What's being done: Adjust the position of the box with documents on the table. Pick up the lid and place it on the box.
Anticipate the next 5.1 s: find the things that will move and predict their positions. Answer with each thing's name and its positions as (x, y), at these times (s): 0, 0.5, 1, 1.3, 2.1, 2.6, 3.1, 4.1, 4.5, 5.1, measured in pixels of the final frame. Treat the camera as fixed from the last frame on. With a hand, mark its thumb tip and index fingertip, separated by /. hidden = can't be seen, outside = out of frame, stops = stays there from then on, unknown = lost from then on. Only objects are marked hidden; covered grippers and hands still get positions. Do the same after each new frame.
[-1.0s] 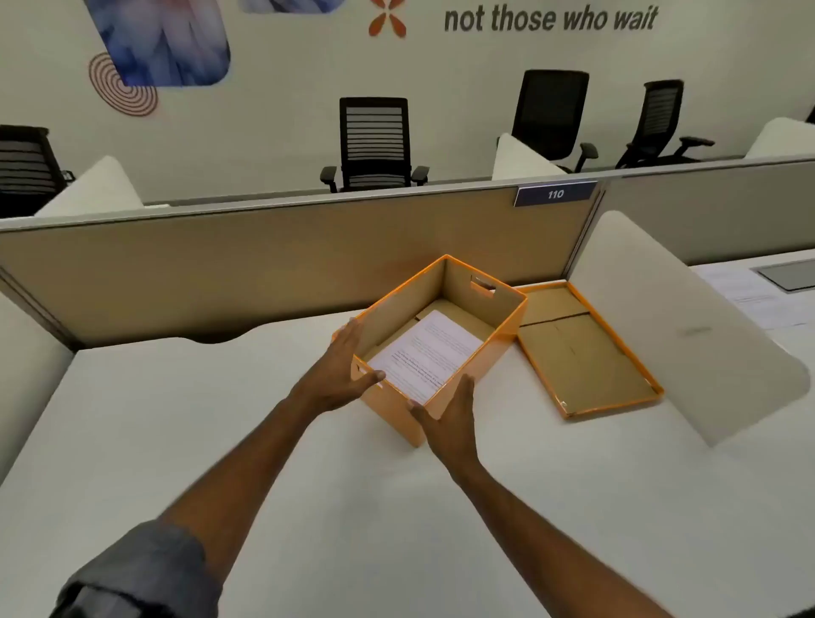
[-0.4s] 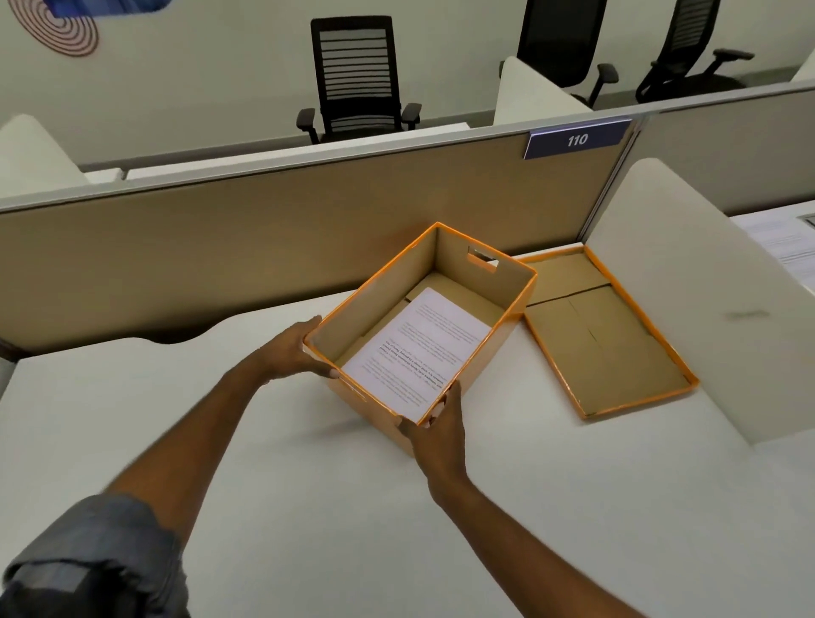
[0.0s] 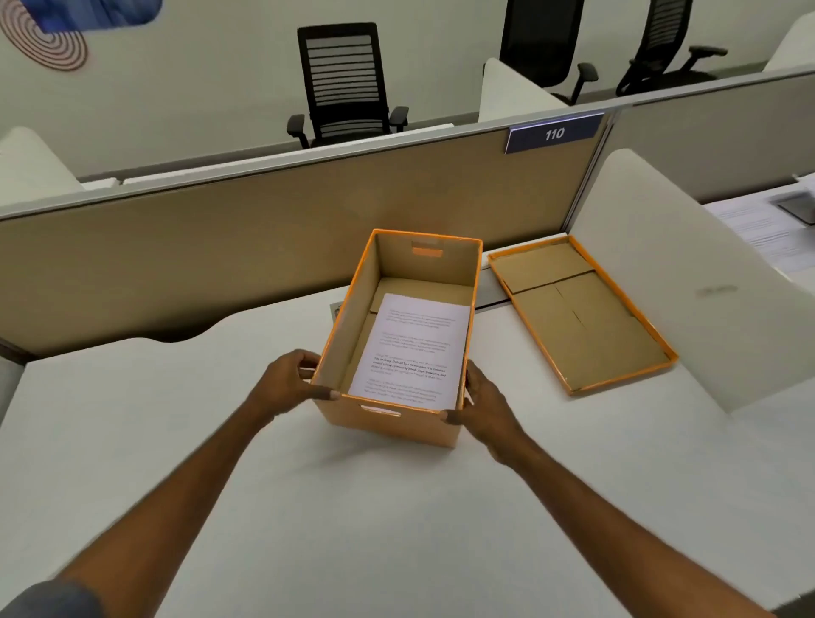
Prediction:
orange cardboard box: (401, 336) (384, 391) (374, 406) (342, 419) stops
orange box lid: (579, 313) (579, 313) (579, 313) (579, 313) (587, 307) (574, 314) (581, 286) (433, 342) (366, 365) (362, 393)
left hand: (337, 399)/(320, 368) (332, 529)/(317, 490) (353, 534)/(286, 492) (500, 473)/(456, 414) (596, 360)/(553, 357) (560, 387)/(547, 358) (527, 363)/(512, 336) (412, 469)/(314, 449) (285, 531)/(294, 512) (320, 532)/(286, 533)
right hand: (447, 423)/(448, 365) (469, 507)/(443, 427) (458, 504)/(471, 422) (550, 432)/(560, 380) (654, 359)/(663, 331) (637, 374)/(644, 337) (662, 352)/(644, 338) (500, 416)/(478, 401) (445, 418)/(447, 375) (430, 418)/(437, 378)

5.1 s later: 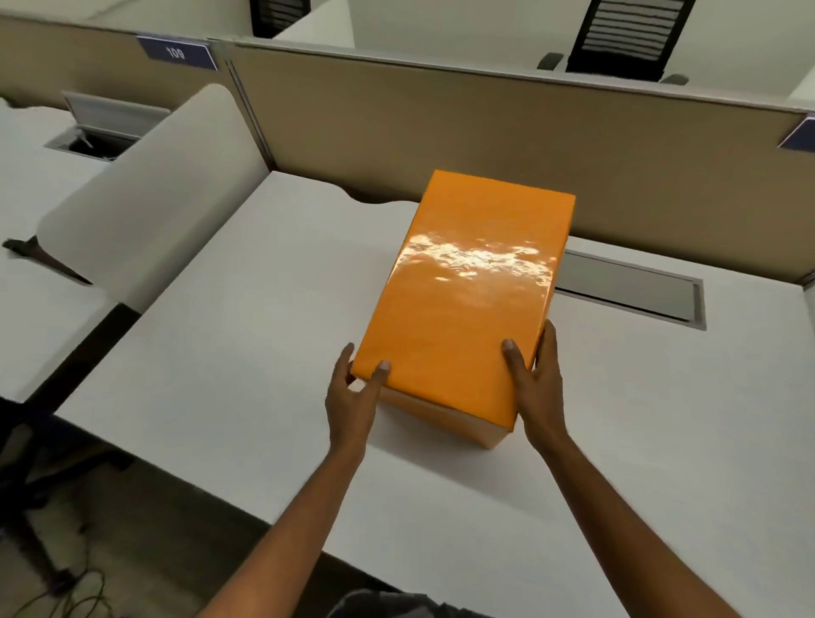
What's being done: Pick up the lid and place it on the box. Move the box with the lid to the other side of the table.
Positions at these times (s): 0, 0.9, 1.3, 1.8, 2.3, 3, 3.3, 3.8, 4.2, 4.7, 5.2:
orange cardboard box: (443, 418) (443, 418) hidden hidden hidden (408, 416) (416, 425) (381, 393) (236, 267) (173, 218) (180, 234)
orange box lid: (469, 293) (450, 319) (456, 326) (453, 312) (441, 298) (447, 310) (451, 316) (404, 264) (274, 153) (207, 134) (219, 159)
left hand: (384, 360)/(362, 351) (405, 234)/(401, 240) (444, 219)/(436, 222) (435, 215)/(414, 219) (406, 345)/(386, 315) (376, 362)/(373, 345) (386, 372)/(381, 358) (326, 335)/(319, 310) (201, 221)/(201, 202) (161, 191)/(166, 183) (165, 207)/(171, 197)
right hand: (512, 340)/(540, 318) (544, 266)/(555, 275) (540, 239)/(538, 254) (548, 242)/(559, 249) (468, 344)/(520, 314) (478, 397)/(497, 388) (480, 405)/(495, 397) (439, 363)/(460, 340) (298, 246)/(334, 231) (230, 214)/(261, 203) (231, 235)/(259, 226)

